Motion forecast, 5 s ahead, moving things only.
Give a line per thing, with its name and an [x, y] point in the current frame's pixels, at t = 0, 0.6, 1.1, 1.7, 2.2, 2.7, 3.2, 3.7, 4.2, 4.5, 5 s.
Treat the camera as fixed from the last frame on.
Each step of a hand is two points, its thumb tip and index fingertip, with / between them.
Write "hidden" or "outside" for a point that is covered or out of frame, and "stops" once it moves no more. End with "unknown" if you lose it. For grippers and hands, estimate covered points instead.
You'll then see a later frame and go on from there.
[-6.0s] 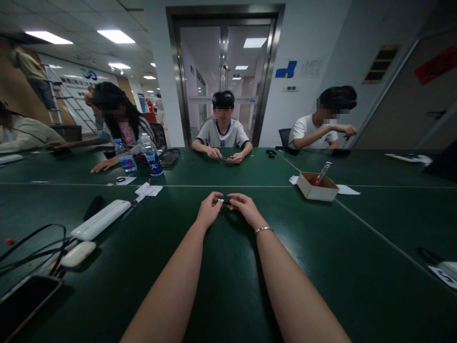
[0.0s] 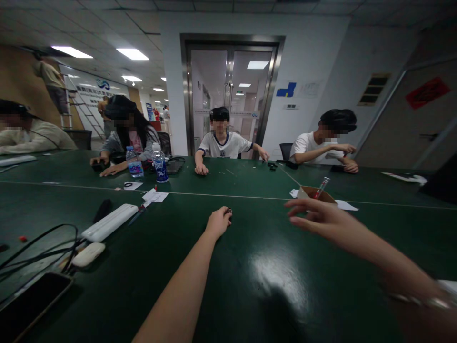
left hand: [230, 213]/[232, 212] [232, 201]/[230, 201] [227, 209]/[226, 206] [224, 206]/[226, 206] [226, 207]/[226, 206] [225, 207]/[226, 208] [225, 205]/[225, 210] [224, 202]/[223, 215] [231, 209]/[228, 204] [227, 206]/[225, 201] [226, 206]/[225, 204]

